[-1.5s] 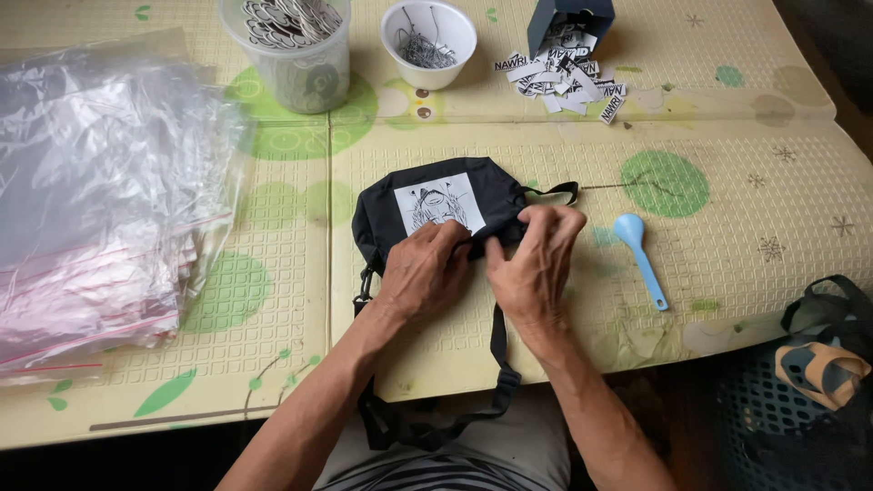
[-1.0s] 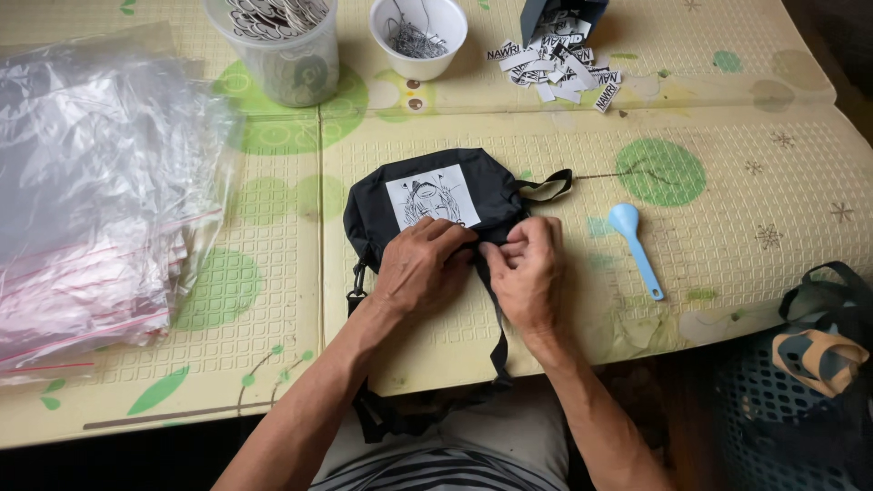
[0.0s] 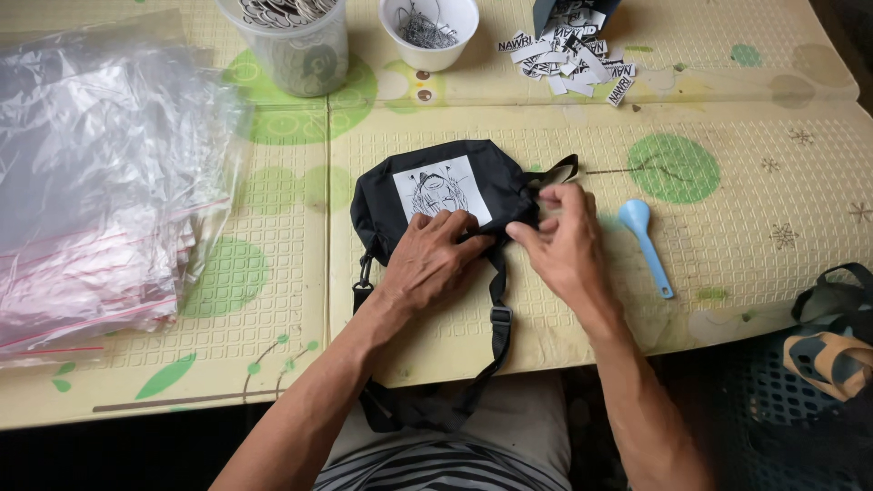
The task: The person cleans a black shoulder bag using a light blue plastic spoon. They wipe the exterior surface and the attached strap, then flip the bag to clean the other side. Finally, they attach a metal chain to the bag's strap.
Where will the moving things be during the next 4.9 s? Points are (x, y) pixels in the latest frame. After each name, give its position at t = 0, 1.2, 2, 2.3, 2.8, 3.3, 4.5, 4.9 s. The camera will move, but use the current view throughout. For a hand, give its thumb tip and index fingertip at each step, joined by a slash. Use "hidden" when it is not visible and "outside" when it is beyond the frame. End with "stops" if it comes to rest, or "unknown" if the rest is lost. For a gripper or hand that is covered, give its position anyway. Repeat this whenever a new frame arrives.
left hand: (475, 251)/(483, 244) (478, 257)/(478, 252) (468, 251)/(491, 252) (473, 246)/(485, 241) (479, 256)/(485, 249) (485, 236)/(490, 230) (481, 242)/(489, 212) (478, 249)/(484, 233)
right hand: (514, 230)/(547, 199) (478, 286)/(505, 269) (519, 239)/(538, 199) (513, 278)/(525, 272) (514, 207)/(533, 183) (513, 232)/(529, 176) (508, 256)/(513, 251) (530, 209)/(546, 182)

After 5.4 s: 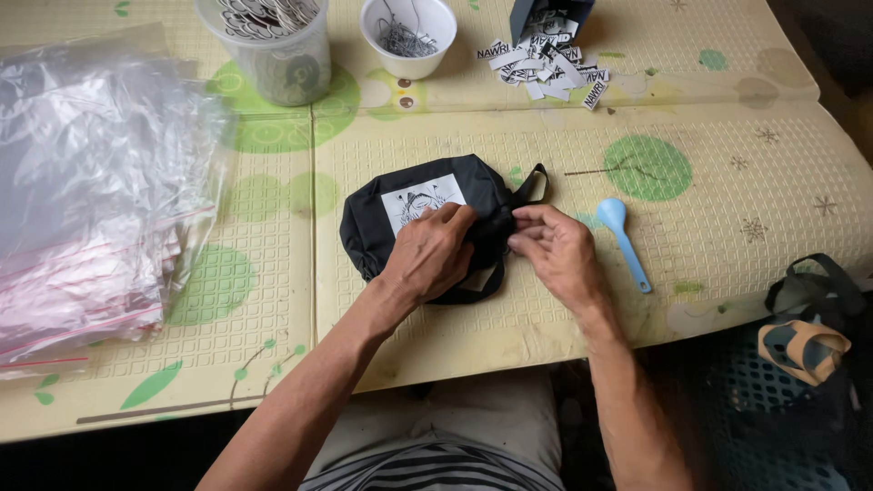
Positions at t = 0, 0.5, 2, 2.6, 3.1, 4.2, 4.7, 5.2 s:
left hand: (466, 247)/(467, 228) (459, 251)/(466, 226) (458, 259)/(476, 246) (437, 254)/(459, 244) (432, 258)/(453, 255) (437, 271)/(432, 266) stops
right hand: (510, 240)/(513, 213) (506, 237)/(514, 208) (489, 226)/(519, 195) (503, 251)/(523, 208) (444, 286)/(459, 278) (443, 280)/(453, 273) (454, 273)/(454, 274) (485, 266)/(490, 269)

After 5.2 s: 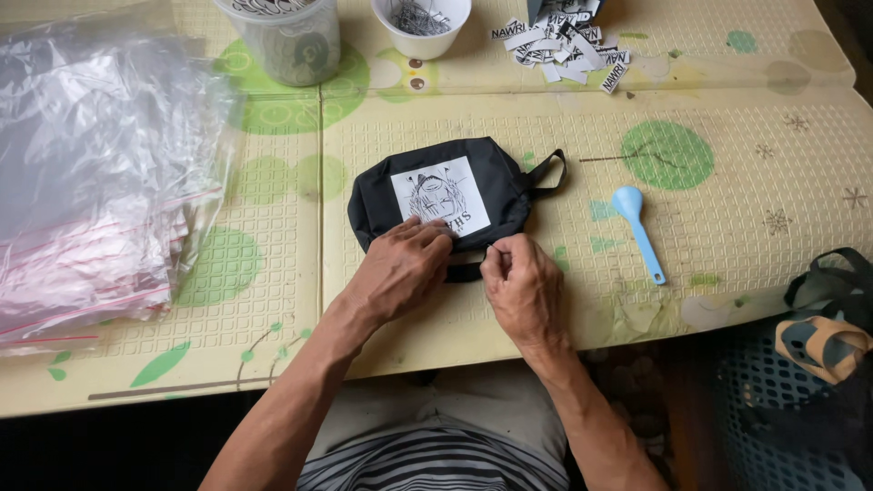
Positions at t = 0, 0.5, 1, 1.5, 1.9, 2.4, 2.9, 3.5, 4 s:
black shoulder bag with white patch: (439, 202) (431, 203) (432, 204) (427, 206) (421, 209) (421, 210) (417, 206) (423, 206) (423, 200)
left hand: (446, 263)/(443, 258) (458, 254)/(459, 244) (460, 253)/(462, 242) (457, 257)/(458, 251) (448, 259)/(449, 255) (466, 254)/(474, 248) (468, 250)/(470, 249) (467, 250)/(472, 253) (468, 242)/(476, 240)
right hand: (494, 253)/(500, 257) (480, 260)/(482, 262) (496, 253)/(495, 254) (489, 258)/(490, 268) (506, 245)/(511, 246) (514, 231)/(519, 231) (506, 218)/(509, 197) (507, 235)/(516, 213) (514, 223)/(496, 184)

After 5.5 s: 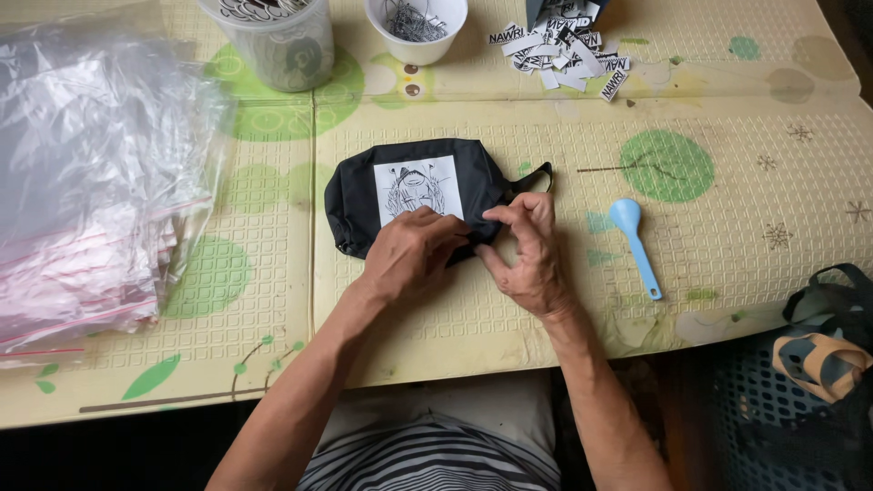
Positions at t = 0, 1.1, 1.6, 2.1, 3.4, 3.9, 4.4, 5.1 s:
small white plastic cup: (416, 26) (409, 10) outside outside outside stops
tangled bunch of metal chains: (413, 25) (410, 26) (433, 7) (429, 57) stops
single short metal ball chain: hidden hidden hidden hidden hidden (450, 34) (461, 91) (457, 222)
left hand: (452, 240)/(461, 239) (461, 249)/(464, 240) (454, 244)/(455, 237) (454, 244)/(455, 237) (455, 244)/(453, 236) (454, 247)/(454, 236) (449, 219)/(442, 213) (442, 212)/(441, 199)
right hand: (481, 245)/(486, 213) outside outside (470, 17)/(479, 22) (439, 55)/(440, 64) (460, 30)/(454, 44) (459, 71)/(459, 77) (454, 207)/(451, 197)

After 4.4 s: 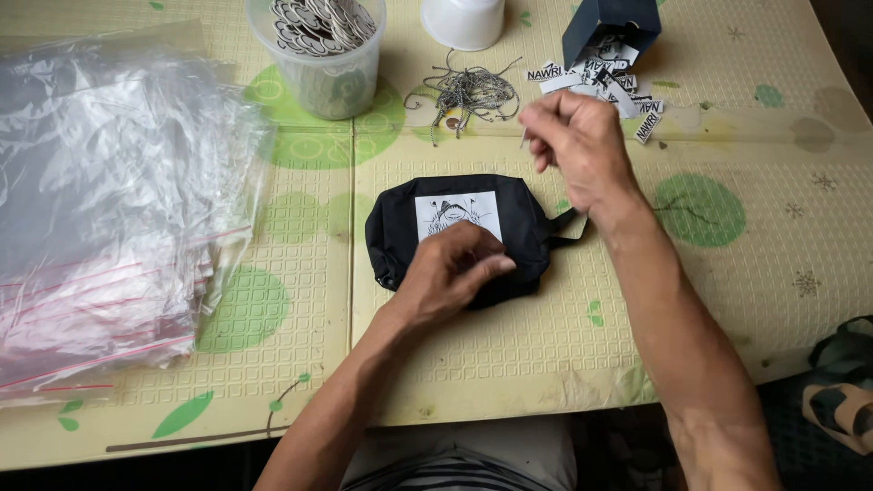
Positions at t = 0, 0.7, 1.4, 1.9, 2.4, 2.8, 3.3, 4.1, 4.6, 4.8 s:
single short metal ball chain: (524, 138) (512, 265) (503, 265) (497, 266) (496, 266) (567, 294) (552, 290) (531, 297) stops
left hand: (510, 266)/(499, 257) (496, 254)/(495, 241) (503, 254)/(502, 247) (508, 254)/(506, 240) (505, 255)/(495, 235) (525, 303)/(523, 298) (535, 306)/(531, 300) (514, 286)/(513, 278) (516, 286)/(515, 272) (514, 288)/(514, 269)
right hand: (523, 118)/(524, 124) (513, 252)/(508, 241) (503, 250)/(497, 255) (500, 248)/(491, 250) (500, 264)/(501, 248) (572, 291)/(573, 278) (559, 291)/(553, 292) (538, 292)/(538, 303) stops

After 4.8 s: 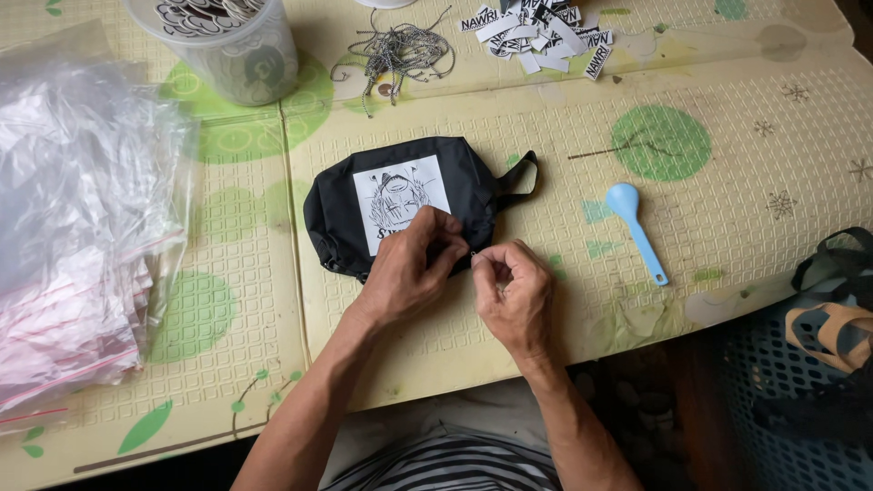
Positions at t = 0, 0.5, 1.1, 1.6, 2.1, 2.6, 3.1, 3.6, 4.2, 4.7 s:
single short metal ball chain: (473, 256) (472, 263) (467, 264) (467, 263) (466, 253) (459, 239) (463, 242) (464, 247) (458, 239) (458, 241)
left hand: (459, 254)/(455, 235) (456, 260)/(458, 238) (457, 261)/(459, 238) (459, 256)/(458, 242) (453, 241)/(448, 233) (447, 230)/(442, 226) stops
right hand: (482, 256)/(481, 268) (480, 261)/(480, 274) (475, 261)/(476, 273) (470, 259)/(473, 262) (466, 257)/(470, 250) (463, 247)/(459, 234) (489, 238)/(472, 238) (492, 240)/(478, 245) (465, 242)/(460, 237) (471, 241)/(467, 241)

